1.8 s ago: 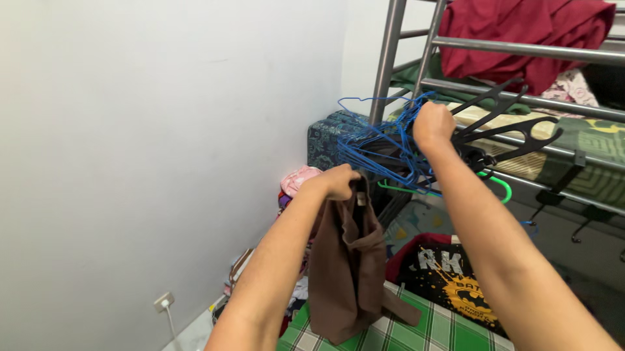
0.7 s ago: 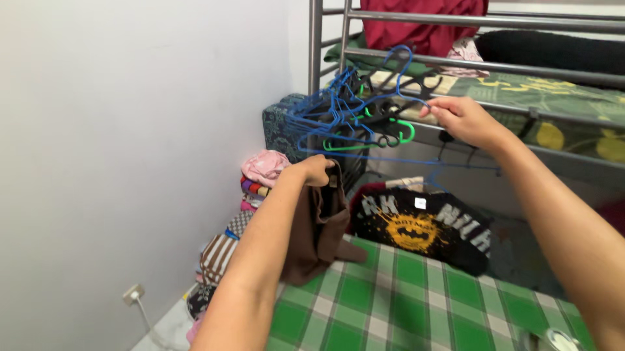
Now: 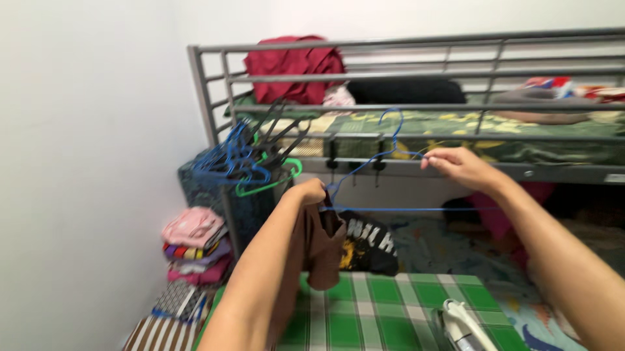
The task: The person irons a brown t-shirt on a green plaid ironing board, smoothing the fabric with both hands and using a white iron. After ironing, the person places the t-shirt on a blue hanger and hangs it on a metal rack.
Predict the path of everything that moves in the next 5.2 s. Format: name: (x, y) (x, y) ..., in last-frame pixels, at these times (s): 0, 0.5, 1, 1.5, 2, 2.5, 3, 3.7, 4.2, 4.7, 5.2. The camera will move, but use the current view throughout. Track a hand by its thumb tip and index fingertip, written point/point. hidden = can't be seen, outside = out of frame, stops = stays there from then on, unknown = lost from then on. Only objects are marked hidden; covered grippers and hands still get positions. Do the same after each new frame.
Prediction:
brown t-shirt: (312, 249) (383, 234) (344, 224) (331, 236) (327, 239) (351, 229) (372, 232) (363, 238) (375, 234) (387, 241) (378, 276)
blue wire hanger: (400, 175) (375, 174) (372, 184) (369, 199) (308, 182) (359, 171) (376, 164) (375, 156) (359, 145) (363, 156) (381, 206)
left hand: (319, 196)/(324, 197) (378, 162)/(394, 156) (380, 163)/(367, 167) (366, 168)/(354, 170) (308, 167)/(302, 170) (346, 157)/(341, 157) (312, 196)/(315, 185) (266, 184)/(262, 182) (361, 223)/(364, 226) (318, 193)/(317, 190) (330, 218)/(328, 219)
right hand: (430, 164)/(425, 171) (396, 166)/(397, 175) (391, 170)/(385, 184) (366, 222)/(364, 231) (415, 199)/(398, 192) (374, 155)/(373, 147) (399, 161)/(394, 161) (413, 152)/(407, 148) (392, 140)/(387, 137) (397, 150)/(389, 151) (406, 236)/(406, 225)

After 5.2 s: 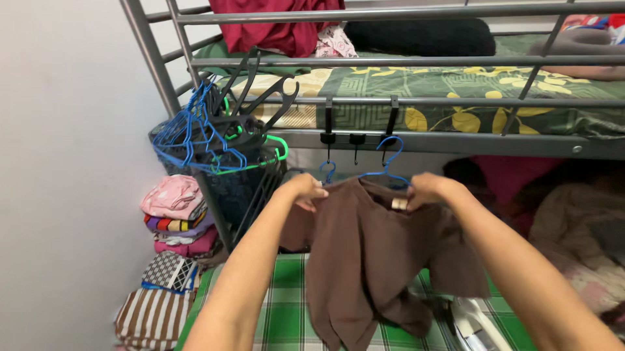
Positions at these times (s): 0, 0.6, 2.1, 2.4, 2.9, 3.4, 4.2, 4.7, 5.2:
brown t-shirt: (376, 253) (347, 218) (351, 233) (350, 236) (350, 236) (350, 236) (345, 239) (326, 240) (331, 236)
blue wire hanger: (383, 180) (379, 184) (334, 192) stops
green plaid ironing board: (356, 312) (356, 312) (356, 312) (353, 304) (356, 316) (360, 327) (363, 322) stops
left hand: (325, 193)/(322, 193) (322, 190)/(320, 185) (297, 234)/(287, 232) (321, 273)/(305, 258) (317, 290)/(310, 270) (319, 298)/(312, 275) (309, 233)/(305, 237) (263, 213)/(260, 202) (257, 221)/(257, 217)
right hand: (409, 213)/(409, 200) (404, 188)/(403, 182) (392, 217)/(395, 211) (401, 276)/(410, 262) (399, 292)/(403, 274) (401, 300)/(404, 284) (391, 232)/(411, 216) (397, 226)/(399, 222) (402, 212)/(402, 207)

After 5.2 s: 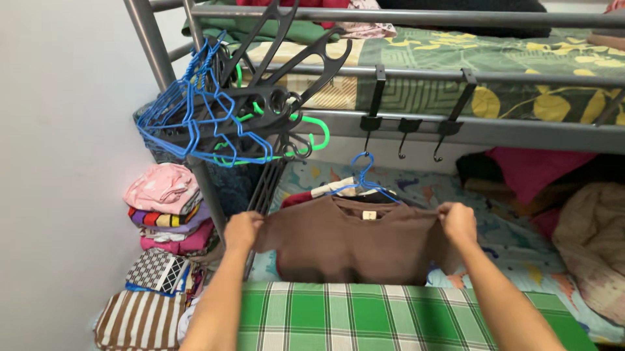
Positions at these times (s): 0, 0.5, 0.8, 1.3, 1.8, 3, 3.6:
left hand: (261, 223)/(261, 217) (276, 234)/(271, 215) (343, 280)/(348, 245) outside/(249, 304) outside outside outside
right hand: (439, 215)/(439, 209) (424, 233)/(424, 213) (406, 277)/(399, 241) (281, 337)/(252, 304) outside outside outside

